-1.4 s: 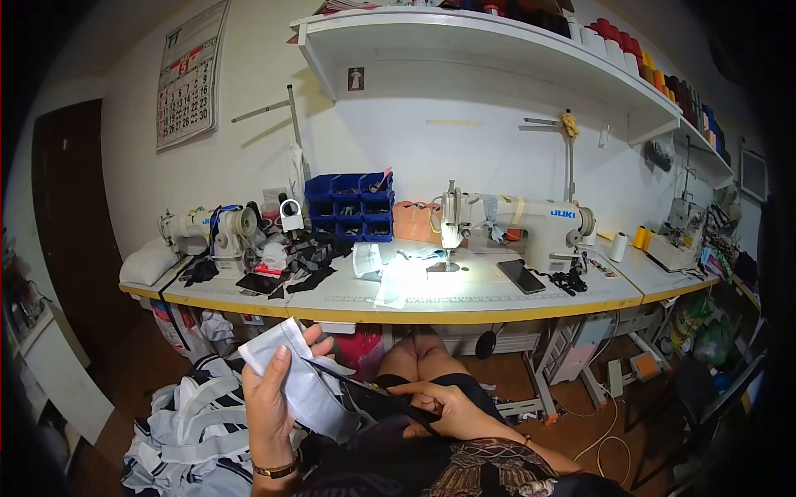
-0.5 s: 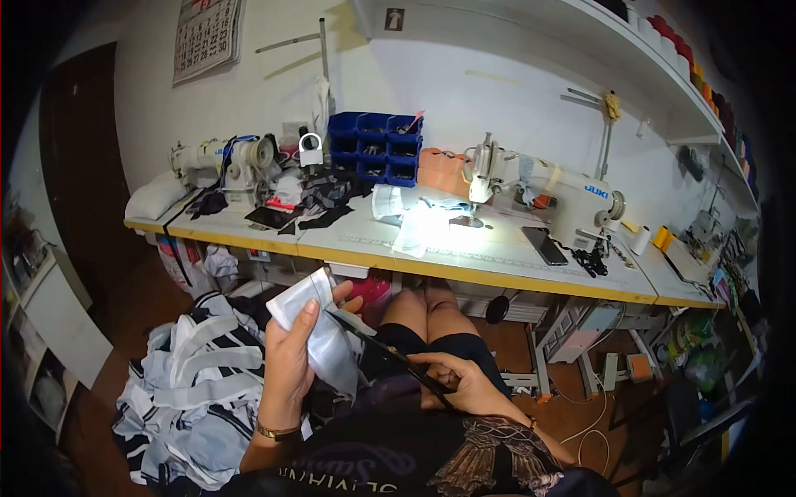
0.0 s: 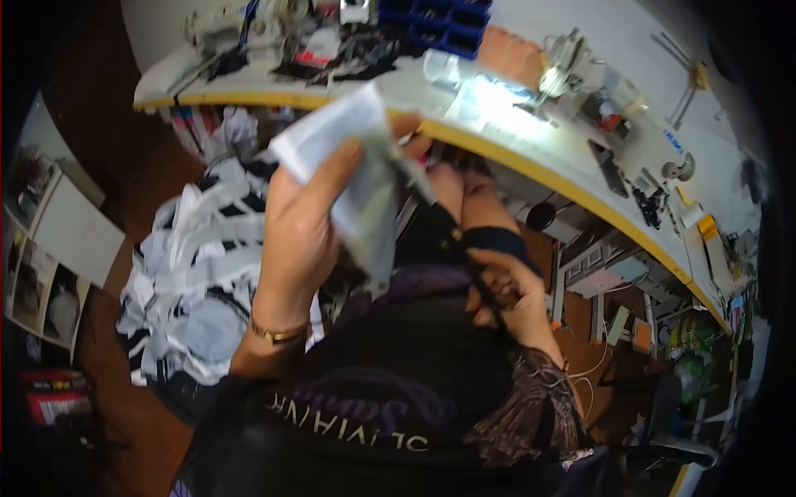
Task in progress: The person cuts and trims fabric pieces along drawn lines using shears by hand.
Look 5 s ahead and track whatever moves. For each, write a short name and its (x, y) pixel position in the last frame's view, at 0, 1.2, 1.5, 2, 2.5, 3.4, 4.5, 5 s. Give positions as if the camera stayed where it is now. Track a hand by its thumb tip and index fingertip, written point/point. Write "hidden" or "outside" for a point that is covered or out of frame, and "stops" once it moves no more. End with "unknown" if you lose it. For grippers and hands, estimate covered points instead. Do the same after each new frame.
black tailor's shears: (453, 236) (457, 235) (457, 234) (497, 200) (511, 190) (521, 204) (537, 213) (532, 187)
white fabric collar piece with drawn line: (354, 174) (374, 182) (373, 182) (441, 156) (467, 156) (479, 169) (490, 166) (498, 147)
left hand: (353, 139)/(384, 110) (374, 156)/(402, 127) (374, 151)/(403, 130) (415, 215)/(408, 212) (489, 253)/(490, 246) (452, 295)/(464, 286) (469, 109)/(466, 117) (488, 109)/(479, 137)
right hand: (465, 321)/(471, 255) (463, 333)/(468, 252) (463, 325)/(469, 250) (529, 258)/(502, 219) (530, 245)/(507, 215) (527, 257)/(519, 223) (545, 273)/(538, 227) (549, 237)/(542, 196)

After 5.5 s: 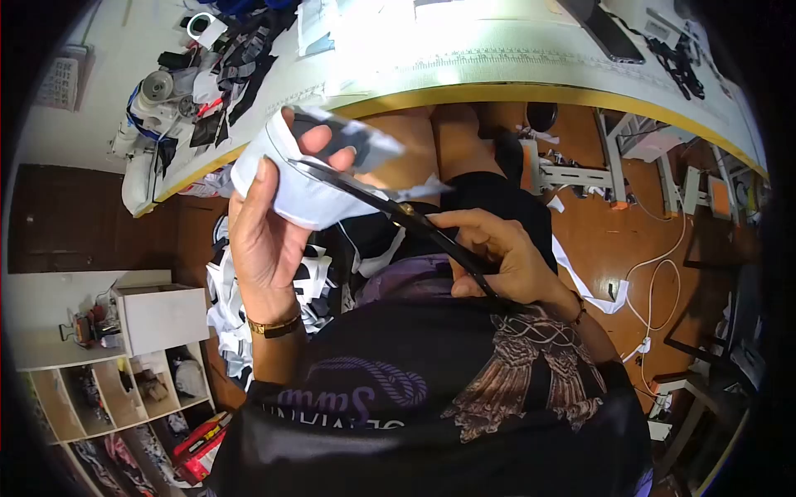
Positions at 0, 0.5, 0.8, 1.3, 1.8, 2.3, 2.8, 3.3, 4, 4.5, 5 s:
black tailor's shears: (404, 214) (365, 220) (357, 132) (327, 89) (327, 81) (358, 80) (357, 44) (362, 18) (373, 11) (353, 16) (362, 10)
white fabric collar piece with drawn line: (305, 184) (252, 217) (248, 111) (236, 79) (233, 68) (246, 62) (256, 29) outside outside outside outside
left hand: (244, 165)/(290, 118) (221, 206)/(246, 166) (228, 97)/(257, 74) (228, 71)/(251, 56) (221, 59)/(246, 41) (230, 47)/(259, 26) (248, 20)/(277, 6) outside outside outside outside
right hand: (452, 294)/(435, 219) (413, 293)/(393, 224) (392, 204)/(380, 137) (331, 125)/(338, 88) (329, 127)/(343, 84) (368, 145)/(377, 88) (351, 93)/(371, 48) (347, 63)/(375, 25) (349, 33)/(392, 22) (335, 47)/(368, 22) (340, 20)/(388, 27)

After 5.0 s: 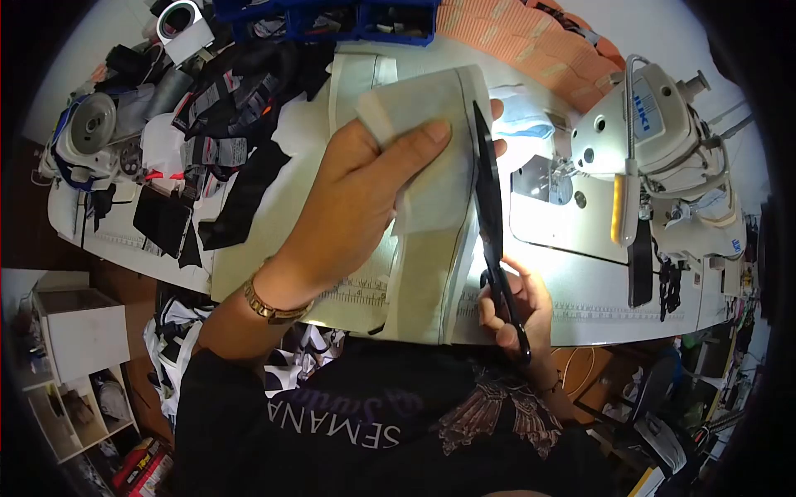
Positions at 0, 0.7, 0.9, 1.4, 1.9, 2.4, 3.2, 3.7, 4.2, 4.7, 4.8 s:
black tailor's shears: (493, 236) (492, 244) (505, 222) (481, 215) (473, 213) (467, 211) (478, 211) (472, 211) stops
white fabric collar piece with drawn line: (433, 155) (431, 187) (445, 153) (405, 122) (395, 125) (392, 128) (411, 141) (396, 132) (386, 131) (369, 124) (378, 130)
left hand: (441, 120)/(478, 109) (450, 132)/(478, 99) (469, 105)/(500, 77) (403, 72)/(442, 53) (393, 84)/(429, 60) (387, 84)/(424, 62) (400, 110)/(431, 82) (385, 98)/(419, 72) (374, 89)/(412, 60) (353, 77)/(402, 48) (363, 85)/(412, 57)
right hand: (504, 339)/(493, 249) (493, 346)/(497, 249) (500, 332)/(506, 234) (483, 326)/(486, 229) (461, 316)/(477, 233) (454, 315)/(475, 230) (461, 320)/(483, 225) (452, 319)/(480, 224) (451, 319)/(476, 225) (440, 316)/(474, 222) (441, 320)/(476, 222)

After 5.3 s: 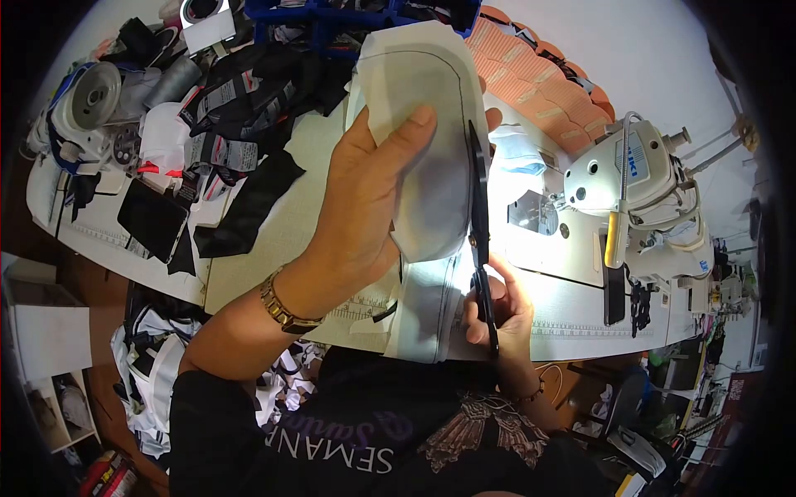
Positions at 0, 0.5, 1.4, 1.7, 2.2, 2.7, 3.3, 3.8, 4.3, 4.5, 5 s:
black tailor's shears: (480, 239) (480, 240) (490, 242) (488, 242) (486, 243) (484, 244) (486, 246) (484, 243) (492, 250) stops
white fabric collar piece with drawn line: (425, 147) (430, 160) (451, 184) (446, 179) (439, 181) (433, 188) (432, 201) (433, 205) stops
left hand: (430, 104)/(456, 80) (433, 107)/(455, 83) (455, 142)/(480, 125) (449, 136)/(474, 119) (442, 132)/(468, 119) (441, 133)/(456, 129) (444, 154)/(450, 145) (446, 157)/(454, 148) (443, 166)/(446, 154) (455, 173)/(458, 161) (449, 168)/(450, 165)
right hand: (458, 336)/(481, 248) (454, 334)/(479, 250) (462, 335)/(486, 250) (473, 338)/(487, 251) (470, 336)/(486, 252) (460, 341)/(480, 255) (472, 341)/(486, 255) (474, 338)/(481, 256) (494, 333)/(496, 262) (495, 337)/(496, 261) (508, 332)/(502, 263)

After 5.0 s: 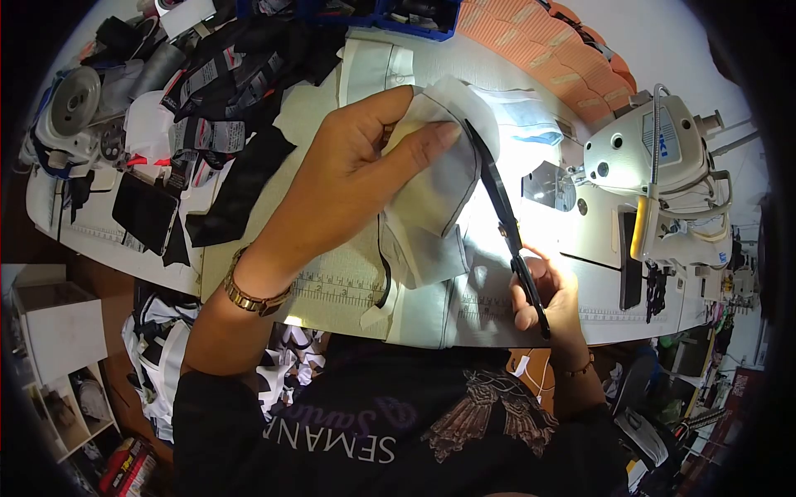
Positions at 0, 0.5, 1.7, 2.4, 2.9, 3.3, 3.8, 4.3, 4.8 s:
black tailor's shears: (509, 227) (509, 229) (531, 216) (522, 231) (343, 245) (311, 161) (306, 148) (539, 263) (540, 274)
white fabric collar piece with drawn line: (433, 186) (431, 197) (378, 160) (371, 292) (283, 334) (218, 431) (178, 374) hidden hidden
left hand: (452, 138)/(454, 135) (457, 152)/(453, 155) (333, 59)/(334, 74) (315, 288)/(322, 263) (255, 374)/(271, 360) (165, 445)/(156, 433) (173, 403)/(154, 385) (412, 286)/(411, 265) (422, 100)/(386, 79)
right hand: (519, 325)/(515, 242) (512, 324)/(514, 244) (510, 304)/(530, 234) (499, 308)/(530, 244) (363, 272)/(312, 222) (328, 185)/(304, 142) (347, 194)/(330, 130) (540, 328)/(559, 283) (541, 332)/(562, 299)

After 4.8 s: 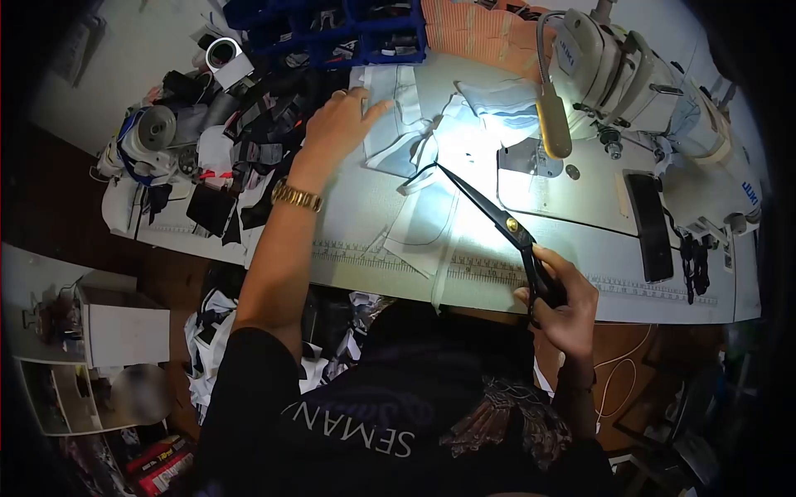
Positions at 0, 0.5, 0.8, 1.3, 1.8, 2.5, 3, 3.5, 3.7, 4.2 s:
black tailor's shears: (511, 227) (512, 216) (511, 213) (512, 215) (517, 209) (377, 206) (447, 65) (407, 88) (377, 114) (390, 131)
white fabric collar piece with drawn line: (393, 112) (393, 122) (403, 103) (361, 115) (369, 80) (332, 134) (277, 132) (321, 210) (327, 215) (334, 216)
long white fabric piece with stitched edge: (429, 224) (429, 224) (429, 224) (429, 224) (429, 224) (429, 224) (407, 121) (362, 127) stops
left hand: (389, 107)/(367, 99) (402, 164)/(390, 138) (380, 85)/(377, 76) (378, 37)/(386, 32) (247, 28)/(285, 12) (254, 88)/(285, 85) (223, 102)/(250, 94) (278, 188)/(287, 197) (320, 149)/(308, 145) (324, 160)/(320, 149)
right hand: (530, 295)/(537, 249) (520, 282)/(535, 239) (519, 280)/(534, 238) (519, 283)/(534, 240) (520, 277)/(536, 235) (409, 290)/(406, 228) (453, 109)/(457, 71) (433, 136)/(424, 95) (400, 163)/(394, 120) (414, 143)/(410, 130)

